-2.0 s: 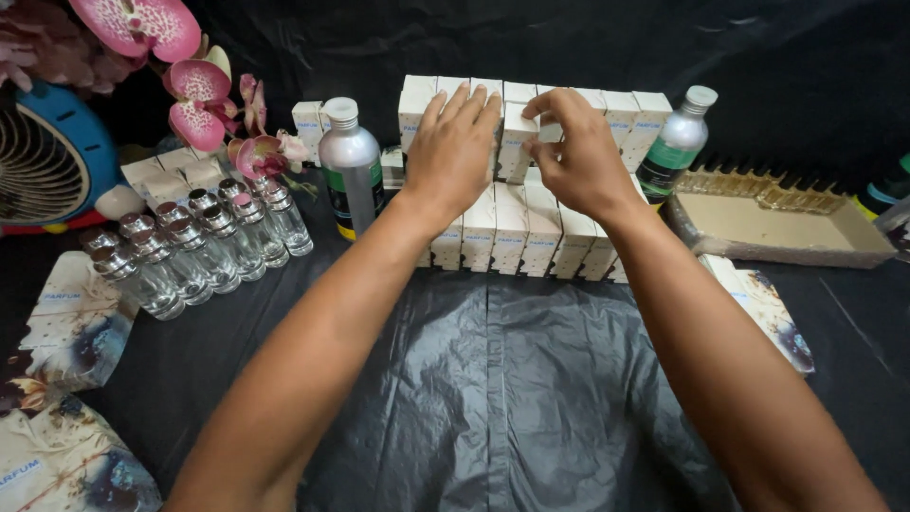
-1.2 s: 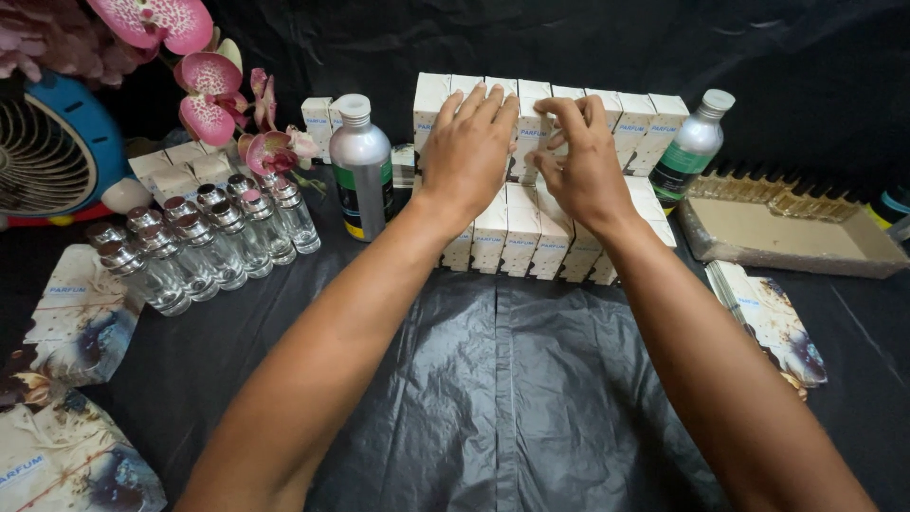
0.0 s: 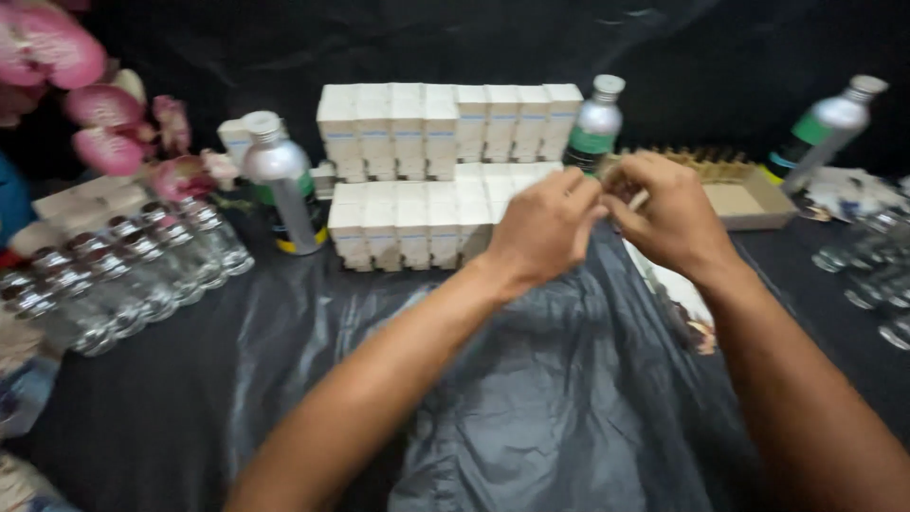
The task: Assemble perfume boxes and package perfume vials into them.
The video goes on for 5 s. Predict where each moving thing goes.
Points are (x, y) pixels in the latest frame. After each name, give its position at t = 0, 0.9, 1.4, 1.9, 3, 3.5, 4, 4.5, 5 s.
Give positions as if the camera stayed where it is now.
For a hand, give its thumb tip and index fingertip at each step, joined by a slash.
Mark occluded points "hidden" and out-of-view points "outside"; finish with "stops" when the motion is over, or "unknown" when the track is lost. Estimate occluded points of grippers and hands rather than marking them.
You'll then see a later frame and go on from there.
printed folding perfume carton: (678, 294) (683, 276) (664, 227) (558, 219) (560, 182) (556, 177) (555, 180) (547, 185) (573, 215)
left hand: (600, 211)/(594, 204) (668, 285)/(661, 262) (683, 232)/(630, 212) (574, 213)/(563, 205) (545, 190)/(537, 172) (540, 185)/(530, 202) (535, 182)/(524, 154) (561, 217)/(529, 153) (568, 260)/(566, 196)
right hand: (602, 200)/(607, 193) (678, 267)/(700, 261) (645, 283)/(647, 177) (550, 255)/(558, 172) (580, 176)/(584, 174) (555, 175)/(601, 195) (586, 185)/(589, 182) (556, 193)/(581, 189) (614, 127)/(594, 164)

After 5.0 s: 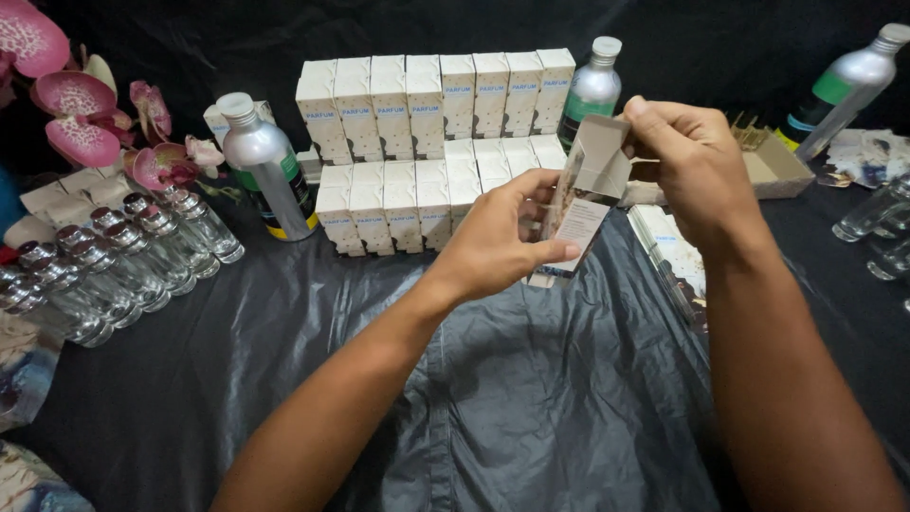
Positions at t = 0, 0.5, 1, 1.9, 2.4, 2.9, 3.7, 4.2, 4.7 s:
printed folding perfume carton: (583, 206) (583, 223) (582, 226) (584, 227) (588, 227) (588, 227) (557, 187) (575, 247) (582, 241)
left hand: (578, 253)/(576, 182) (586, 260)/(576, 211) (585, 260)/(576, 213) (585, 262)/(577, 212) (587, 264)/(581, 214) (588, 265)/(581, 216) (569, 208)/(514, 147) (577, 292)/(570, 211) (589, 269)/(580, 219)
right hand: (630, 102)/(607, 145) (590, 151)/(589, 148) (587, 152)/(586, 152) (598, 156)/(590, 152) (617, 166)/(598, 158) (635, 174)/(594, 157) (576, 238)/(571, 181) (582, 284)/(572, 211) (604, 148)/(597, 161)

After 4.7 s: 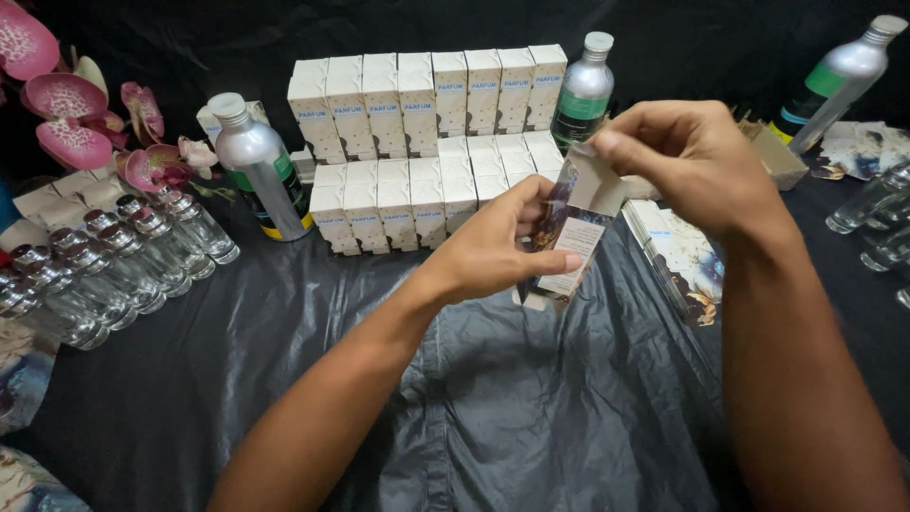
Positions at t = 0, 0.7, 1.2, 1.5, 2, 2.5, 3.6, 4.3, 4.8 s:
printed folding perfume carton: (574, 235) (575, 239) (576, 239) (575, 237) (576, 237) (578, 237) (564, 208) (561, 219) (558, 222)
left hand: (581, 262)/(572, 213) (586, 257)/(582, 213) (588, 257)/(581, 212) (586, 256)/(579, 212) (587, 256)/(580, 214) (587, 256)/(581, 216) (575, 216)/(550, 127) (575, 215)/(550, 172) (572, 214)/(543, 157)
right hand: (595, 141)/(589, 154) (584, 160)/(584, 160) (584, 163)/(585, 162) (609, 167)/(587, 153) (607, 167)/(584, 156) (605, 165)/(585, 156) (601, 178)/(576, 157) (582, 156)/(577, 149) (582, 174)/(577, 161)

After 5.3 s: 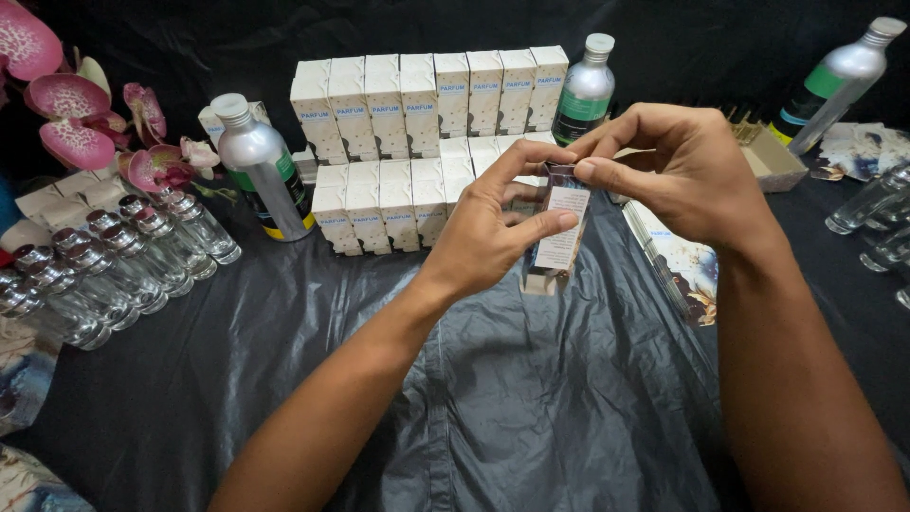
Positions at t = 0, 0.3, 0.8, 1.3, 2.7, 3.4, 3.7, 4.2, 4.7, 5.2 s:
printed folding perfume carton: (559, 223) (551, 203) (610, 231) (666, 232) (653, 242) (565, 248) (557, 261) (552, 264) (550, 265) (555, 258)
small amber perfume vial with black cap: hidden hidden hidden hidden (697, 120) (587, 206) (566, 240) hidden hidden hidden
left hand: (579, 215)/(574, 166) (558, 189)/(540, 153) (590, 268)/(588, 193) (668, 258)/(651, 227) (656, 265)/(646, 228) (571, 270)/(553, 228) (564, 274)/(548, 235) (558, 281)/(543, 242) (556, 282)/(546, 240) (562, 267)/(540, 212)
right hand: (578, 170)/(594, 168) (578, 228)/(579, 155) (615, 217)/(621, 141) (725, 107)/(726, 125) (713, 95)/(718, 88) (606, 182)/(610, 169) (578, 228)/(565, 215) (553, 252)/(559, 248) (556, 250)/(553, 245) (585, 257)/(591, 219)

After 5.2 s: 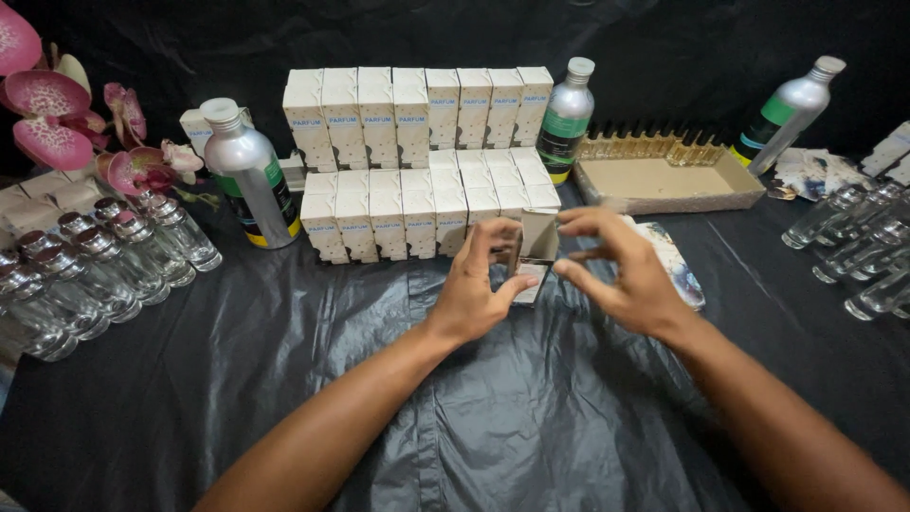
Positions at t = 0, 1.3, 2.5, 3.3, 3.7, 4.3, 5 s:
printed folding perfume carton: (530, 266) (529, 271) (534, 189) (445, 136) (437, 138) (440, 134) (437, 109)
left hand: (537, 275)/(517, 223) (531, 267)/(519, 242) (488, 175)/(485, 148) (439, 130)/(439, 101) (431, 136)/(436, 102) (421, 119)/(436, 103) (630, 215)/(628, 200)
right hand: (557, 266)/(563, 231) (537, 260)/(542, 257) (549, 192)/(555, 157) (461, 133)/(462, 106) (448, 133)/(443, 111) (455, 138)/(449, 92) (630, 208)/(634, 204)

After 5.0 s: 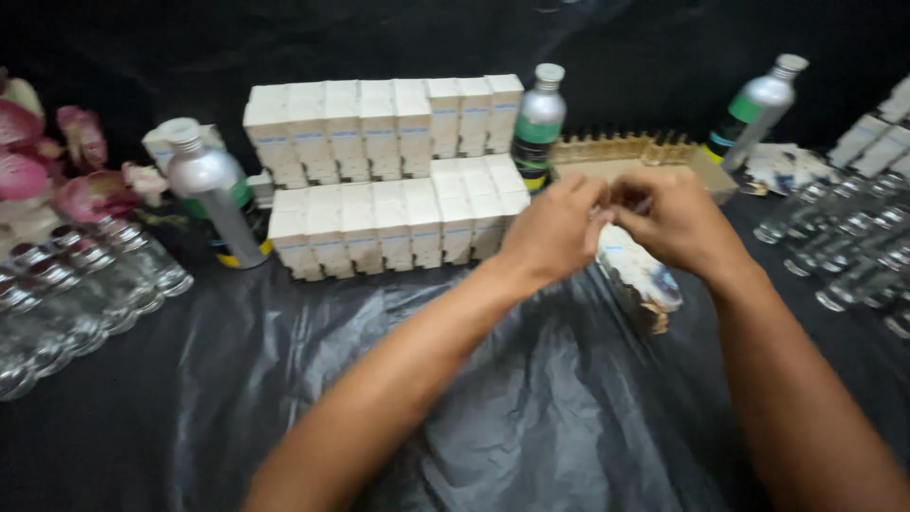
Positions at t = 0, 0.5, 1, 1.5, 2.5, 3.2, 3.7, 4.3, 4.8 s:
printed folding perfume carton: (637, 270) (629, 262) (637, 221) (619, 239) (626, 208) (550, 177) (525, 206) (515, 203) (524, 221)
left hand: (608, 217)/(606, 204) (609, 275)/(608, 263) (644, 224)/(601, 208) (641, 236)/(615, 193) (623, 193)/(607, 190) (538, 176)/(534, 186) (516, 218)/(520, 197) (505, 200)/(493, 159) (535, 262)/(504, 197)
right hand: (608, 211)/(611, 207) (624, 270)/(647, 254) (640, 242)/(655, 222) (605, 270)/(623, 189) (628, 218)/(628, 215) (541, 195)/(599, 218) (561, 221)/(561, 230) (574, 233)/(557, 146) (561, 248)/(560, 168)

